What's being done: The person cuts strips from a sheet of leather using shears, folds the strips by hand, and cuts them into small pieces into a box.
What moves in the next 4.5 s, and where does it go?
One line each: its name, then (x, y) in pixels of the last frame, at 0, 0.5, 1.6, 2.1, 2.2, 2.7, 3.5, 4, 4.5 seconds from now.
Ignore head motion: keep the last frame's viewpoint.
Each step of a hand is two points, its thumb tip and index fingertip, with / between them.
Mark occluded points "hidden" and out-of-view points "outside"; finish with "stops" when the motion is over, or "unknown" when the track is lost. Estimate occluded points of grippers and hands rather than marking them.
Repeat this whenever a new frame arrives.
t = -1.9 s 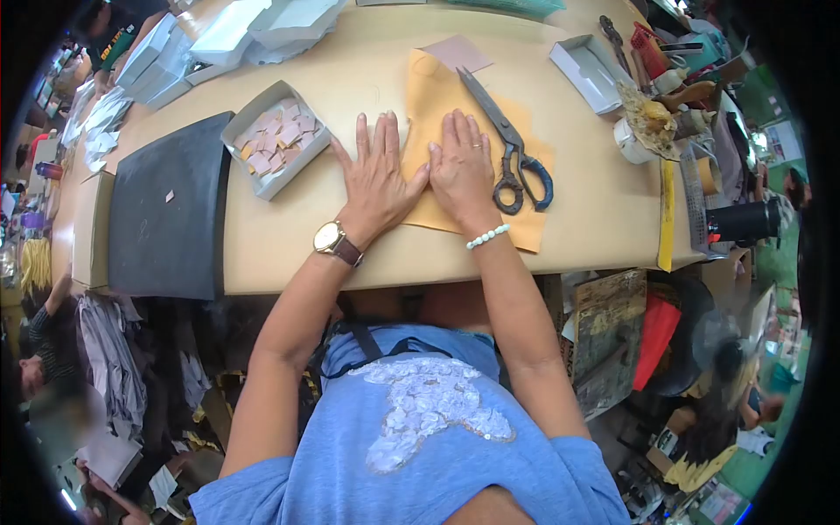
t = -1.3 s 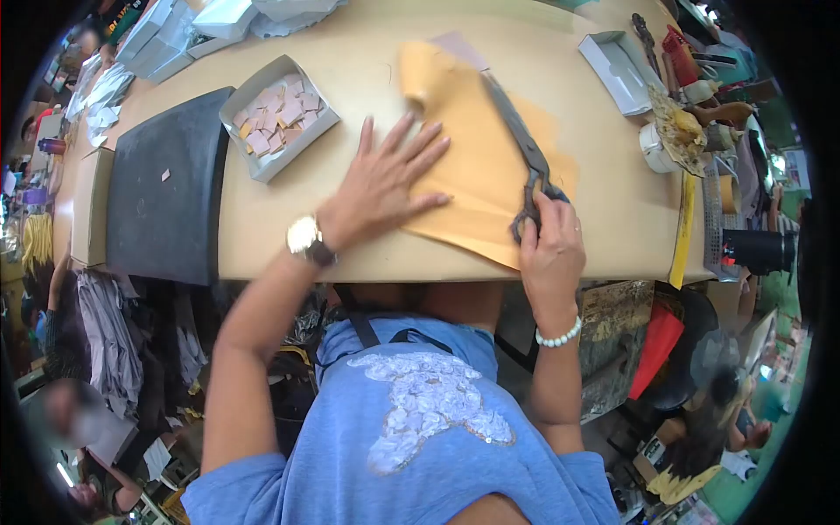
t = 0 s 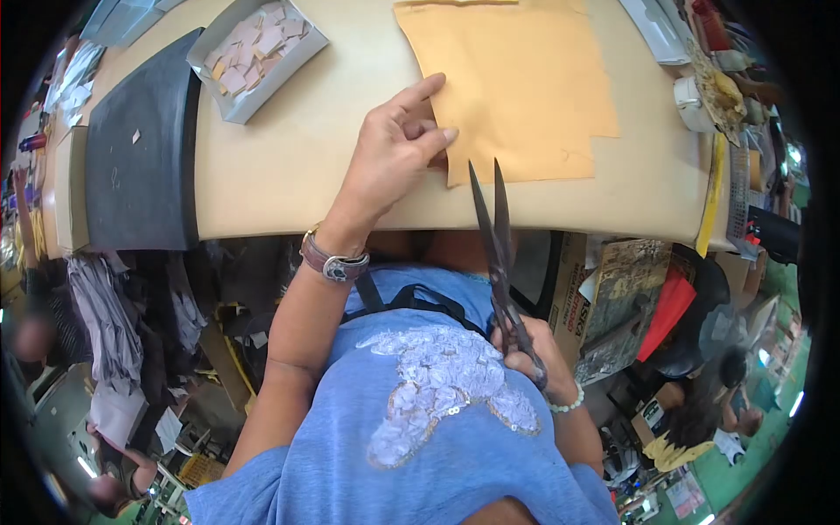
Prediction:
large metal shears: (499, 273) (475, 256) (446, 235) (446, 236) (447, 237) (445, 235) (447, 235) (445, 200) (445, 191)
yellow-orange leather sheet: (512, 85) (495, 69) (487, 70) (487, 73) (488, 74) (491, 75) (492, 78) (486, 73) (484, 69)
left hand: (454, 131)/(447, 93) (435, 122)/(423, 78) (418, 139)/(406, 91) (419, 138)/(408, 90) (419, 136)/(408, 89) (420, 135)/(407, 87) (423, 121)/(411, 77) (418, 115)/(409, 70) (416, 115)/(404, 66)
right hand: (493, 363)/(502, 345) (466, 349)/(480, 331) (417, 328)/(447, 308) (416, 329)/(449, 309) (418, 330)/(445, 310) (416, 331)/(446, 312) (416, 312)/(448, 316) (420, 289)/(451, 294) (424, 278)/(453, 285)

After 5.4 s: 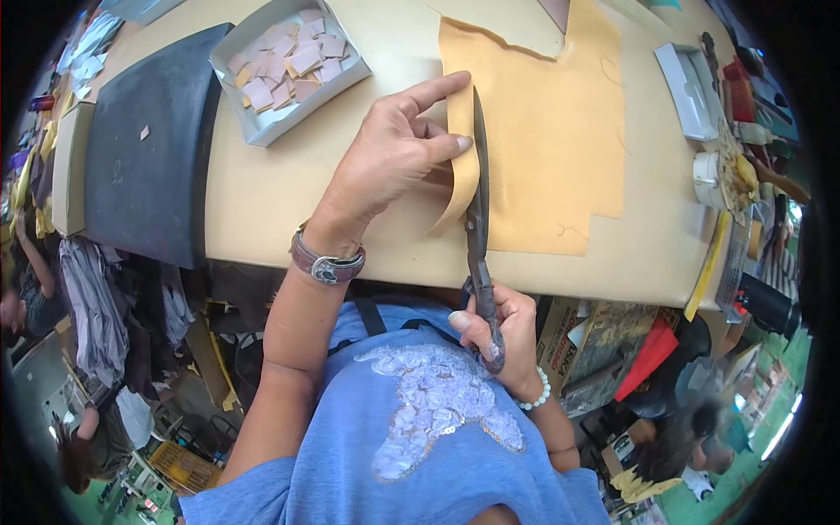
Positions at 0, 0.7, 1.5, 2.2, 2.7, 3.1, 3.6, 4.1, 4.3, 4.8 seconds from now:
large metal shears: (476, 230) (474, 235) (478, 217) (479, 203) (475, 186) (550, 167) (562, 157) stops
yellow-orange leather sheet: (539, 138) (539, 145) (539, 145) (544, 155) (545, 153) (547, 136) stops
narrow orange leather strip with pink backing: hidden hidden hidden hidden hidden (427, 160) (503, 217) (549, 228) (512, 248) (427, 224)
left hand: (466, 144)/(459, 90) (470, 106)/(456, 62) (470, 120)/(455, 58) (483, 139)/(457, 61) (472, 152)/(455, 72) (437, 98)/(422, 49) (522, 225)/(515, 144) (429, 220)/(440, 207) (427, 214)/(432, 200) (407, 209)/(420, 194)
right hand: (445, 314)/(472, 325) (439, 315)/(469, 330) (445, 304)/(476, 318) (444, 290)/(481, 309) (440, 274)/(464, 292) (521, 249)/(547, 257) (555, 197)/(554, 187) (686, 233)/(673, 227) (625, 256)/(618, 263) (441, 224)/(433, 205)

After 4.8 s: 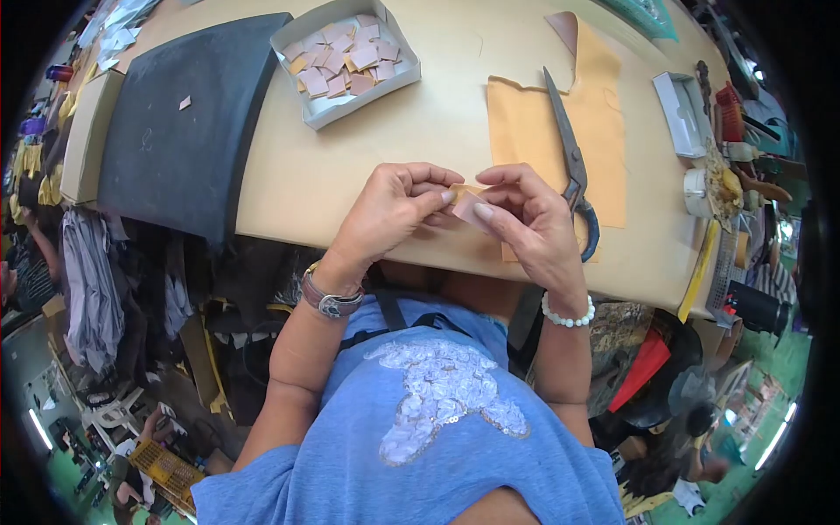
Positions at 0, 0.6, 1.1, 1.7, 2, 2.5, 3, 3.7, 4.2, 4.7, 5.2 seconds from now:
large metal shears: (575, 164) (575, 164) (575, 164) (575, 164) (575, 164) (575, 164) (575, 164) (548, 187) (453, 243) (441, 237) (447, 228)
narrow orange leather strip with pink backing: (470, 207) (464, 201) (460, 204) (479, 196) (500, 191) (503, 204) (486, 240) (362, 137) (353, 130) (355, 134) (344, 124)
left hand: (452, 195)/(461, 185) (457, 194)/(462, 162) (455, 198)/(457, 160) (456, 197)/(455, 143) (446, 175)/(438, 109) (432, 194)/(423, 126) (474, 245)/(484, 230) (362, 102)/(400, 111) (353, 94)/(385, 103) (364, 116)/(383, 129) (357, 94)/(368, 114)
right hand: (485, 205)/(478, 190) (474, 194)/(478, 175) (470, 197)/(477, 171) (485, 206)/(499, 177) (527, 237)/(548, 219) (550, 233)/(564, 206) (521, 259)/(538, 201) (516, 287)/(524, 266) (498, 353)/(478, 329) (470, 338)/(469, 324) (429, 331)/(461, 306)

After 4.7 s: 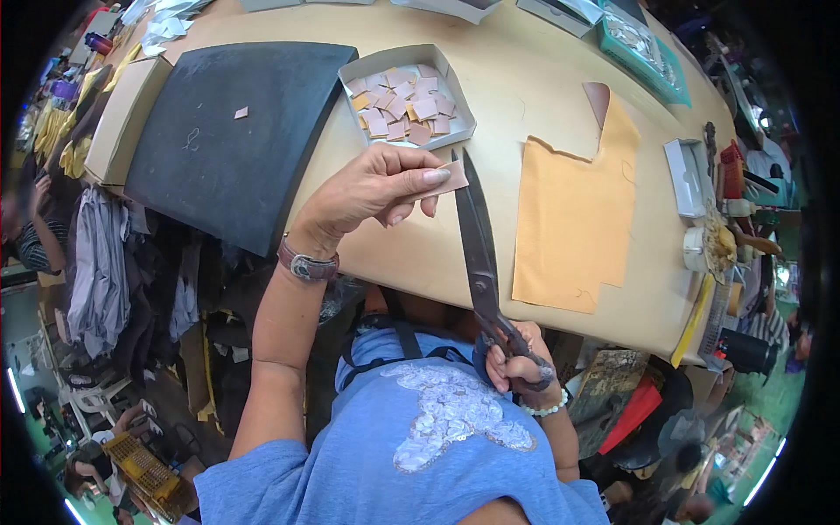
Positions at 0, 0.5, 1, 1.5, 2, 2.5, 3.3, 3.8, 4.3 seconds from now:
large metal shears: (483, 282) (484, 274) (457, 237) (444, 200) (437, 188) (432, 201) (430, 199) (427, 204) (429, 194)
narrow orange leather strip with pink backing: (427, 185) (420, 174) (394, 147) (381, 113) (385, 106) (382, 114) (375, 114) (372, 116) (384, 111)
left hand: (440, 171)/(449, 184) (437, 151)/(440, 170) (402, 131)/(408, 142) (397, 100)/(401, 111) (399, 90)/(402, 105) (397, 102)/(400, 113) (389, 97)/(394, 109) (395, 94)/(398, 92) (385, 102)/(391, 110)
right hand: (504, 368)/(498, 357) (463, 362)/(488, 343) (437, 324)/(476, 317) (424, 287)/(465, 286) (420, 261)/(459, 273) (420, 268)/(457, 283) (411, 269)/(446, 282) (409, 285)/(449, 290) (405, 279)/(449, 276)

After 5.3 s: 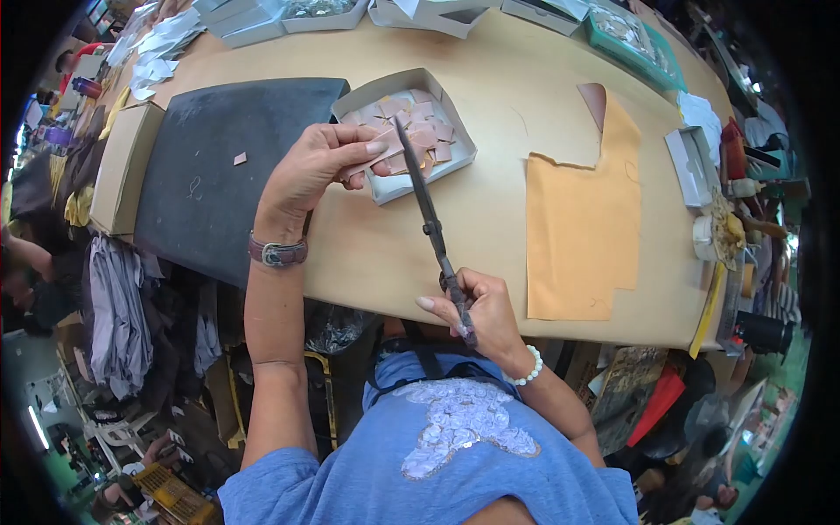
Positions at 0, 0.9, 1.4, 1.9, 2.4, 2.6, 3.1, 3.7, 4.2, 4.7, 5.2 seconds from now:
large metal shears: (433, 228) (434, 231) (431, 228) (430, 234) (438, 238) (442, 237) (432, 234) (434, 235) (434, 238) (437, 237) (566, 275)
narrow orange leather strip with pink backing: (381, 150) (392, 153) (393, 153) (388, 152) (393, 147) (396, 146) (399, 148) (398, 150) (391, 144) (382, 138) hidden
left hand: (379, 141)/(388, 143) (379, 149)/(385, 150) (385, 148)/(390, 150) (385, 144)/(390, 145) (394, 147)/(393, 133) (380, 146)/(384, 138) (390, 143)/(391, 139) (392, 143)/(392, 140) (388, 144)/(391, 140) (380, 138)/(386, 133) (375, 101)/(369, 93)
right hand: (420, 302)/(456, 310) (417, 322)/(450, 309) (415, 318)/(447, 306) (420, 307)/(455, 315) (423, 318)/(454, 320) (425, 318)/(456, 319) (414, 324)/(453, 315) (412, 318)/(448, 316) (417, 312)/(455, 322) (420, 308)/(455, 319) (518, 330)/(531, 338)

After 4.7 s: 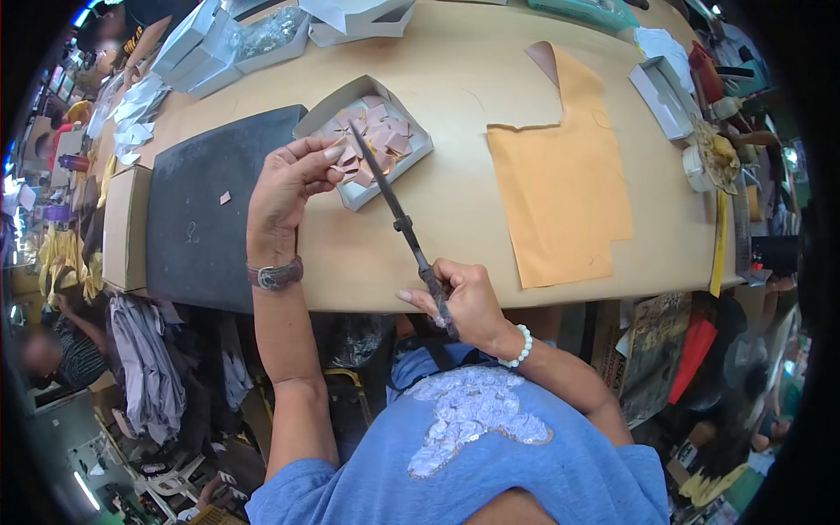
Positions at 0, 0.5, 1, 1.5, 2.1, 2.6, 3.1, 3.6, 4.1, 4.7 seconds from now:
large metal shears: (404, 226) (542, 234) (577, 362) (572, 371) (551, 336) (542, 327) stops
yellow-orange leather sheet: (562, 180) (562, 180) (562, 188) (566, 193) (562, 192) (559, 194) (561, 196) (562, 198) stops
left hand: (331, 149)/(338, 143) (320, 118)/(315, 112) (525, 234)/(509, 229) (530, 245)/(519, 242) (530, 261)/(524, 222) stops
right hand: (402, 297)/(440, 301) (505, 300)/(522, 306) (576, 418)/(581, 417) (587, 433)/(572, 426) (539, 406)/(549, 392) (525, 397)/(537, 379) (522, 398)/(537, 380) (521, 399)/(537, 380) (521, 397)/(538, 383) (521, 395)/(542, 391)

